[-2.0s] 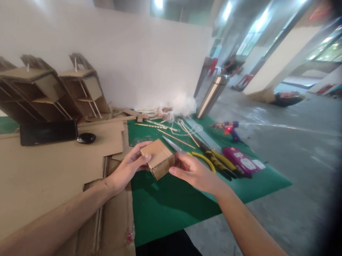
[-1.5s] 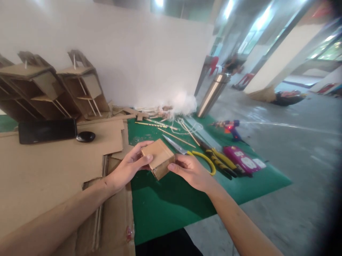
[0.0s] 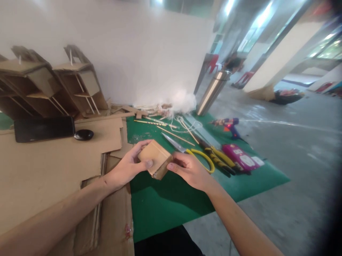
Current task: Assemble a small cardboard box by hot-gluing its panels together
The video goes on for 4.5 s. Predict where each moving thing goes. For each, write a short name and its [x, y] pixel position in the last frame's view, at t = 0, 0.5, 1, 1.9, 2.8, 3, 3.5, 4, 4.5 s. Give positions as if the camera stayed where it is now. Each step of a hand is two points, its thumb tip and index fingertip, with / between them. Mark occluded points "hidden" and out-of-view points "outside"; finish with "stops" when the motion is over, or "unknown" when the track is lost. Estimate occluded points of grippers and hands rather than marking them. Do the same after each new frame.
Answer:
small brown cardboard box: [156, 159] [155, 162] [156, 163] [164, 163] stops
left hand: [155, 160]/[154, 142] [156, 166]/[155, 145] [156, 163]/[159, 150] [159, 163]/[159, 150] [161, 173]/[159, 154] stops
right hand: [165, 163]/[169, 169] [167, 163]/[165, 159] [167, 161]/[166, 157] [172, 157]/[170, 151] [164, 191]/[164, 150] stops

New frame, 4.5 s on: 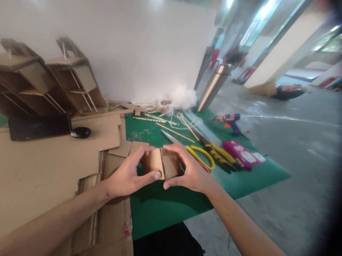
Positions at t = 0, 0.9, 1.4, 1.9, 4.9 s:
small brown cardboard box: [161, 163] [161, 163] [161, 159] [162, 154] [158, 154]
left hand: [160, 172]/[157, 151] [160, 171]/[159, 150] [151, 159]/[155, 143] [159, 175]/[152, 137] [156, 167]/[156, 148]
right hand: [161, 189]/[163, 148] [161, 188]/[163, 148] [169, 185]/[170, 143] [169, 172]/[172, 142] [207, 197]/[200, 185]

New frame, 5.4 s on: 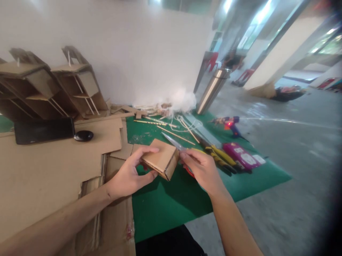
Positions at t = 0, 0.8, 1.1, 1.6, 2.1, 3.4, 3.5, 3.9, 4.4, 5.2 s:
small brown cardboard box: [161, 159] [160, 157] [160, 157] [164, 163] [167, 173] stops
left hand: [155, 172]/[157, 154] [155, 173]/[152, 141] [152, 169]/[148, 138] [151, 169]/[160, 146] [155, 181]/[163, 179] [158, 182]/[160, 179] [158, 183]/[160, 178] [158, 182]/[160, 179] [158, 182]/[160, 178] [162, 189]/[163, 175]
right hand: [180, 153]/[178, 158] [201, 153]/[192, 149] [172, 163]/[170, 162] [180, 171]/[174, 169] [178, 177]/[171, 167] [173, 182]/[174, 177] [173, 183]/[173, 177] [173, 182]/[173, 177] [173, 182]/[172, 176] [174, 182]/[174, 160]

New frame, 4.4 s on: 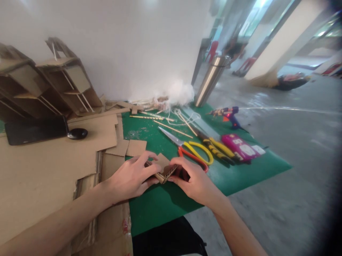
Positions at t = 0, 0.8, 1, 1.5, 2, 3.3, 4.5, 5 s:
small brown cardboard box: [164, 169] [164, 168] [163, 170] [157, 170] [159, 177] [152, 169] stops
left hand: [154, 177]/[156, 173] [157, 184]/[158, 170] [161, 188]/[159, 170] [148, 181]/[161, 158] [148, 188]/[167, 175] [159, 189]/[162, 167] [161, 177]/[161, 183] [165, 180]/[167, 178]
right hand: [168, 176]/[168, 170] [170, 176]/[170, 155] [168, 177]/[168, 157] [178, 171]/[173, 158] [178, 168]/[173, 175] [207, 182]/[201, 187] [206, 172]/[193, 164] [193, 168]/[191, 163]

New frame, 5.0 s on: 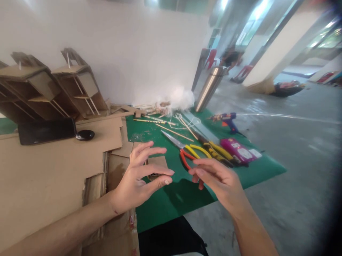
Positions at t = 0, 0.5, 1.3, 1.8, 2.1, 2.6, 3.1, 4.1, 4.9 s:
left hand: [170, 178]/[172, 176] [171, 184]/[175, 169] [170, 182]/[171, 184] [168, 177]/[171, 181] [170, 180]/[174, 183] [169, 180]/[173, 180] [170, 181]/[171, 178] [168, 179]/[169, 184] [166, 178]/[166, 178]
right hand: [195, 168]/[193, 164] [184, 175]/[174, 171] [180, 189]/[171, 166] [189, 172]/[182, 168] [161, 187]/[159, 190] [176, 177]/[173, 186] [180, 174]/[172, 180] [177, 178]/[167, 197] [169, 178]/[165, 189]

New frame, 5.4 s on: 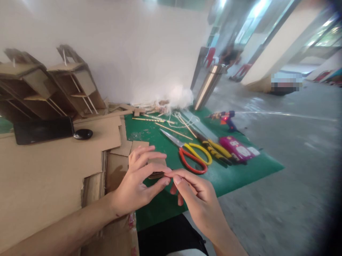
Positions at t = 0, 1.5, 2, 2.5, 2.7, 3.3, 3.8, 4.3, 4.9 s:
left hand: [166, 176]/[168, 174] [164, 180]/[173, 177] [161, 179]/[171, 175] [160, 176]/[170, 174] [160, 176]/[167, 170] [160, 181]/[171, 166] [159, 179]/[176, 171] [157, 174]/[167, 164] [157, 171]/[164, 162]
right hand: [174, 174]/[162, 180] [172, 177]/[167, 167] [187, 168]/[177, 175] [188, 168]/[177, 171] [182, 170]/[178, 176] [187, 168]/[176, 167] [175, 171]/[169, 177] [181, 169]/[168, 175] [182, 173]/[189, 184]

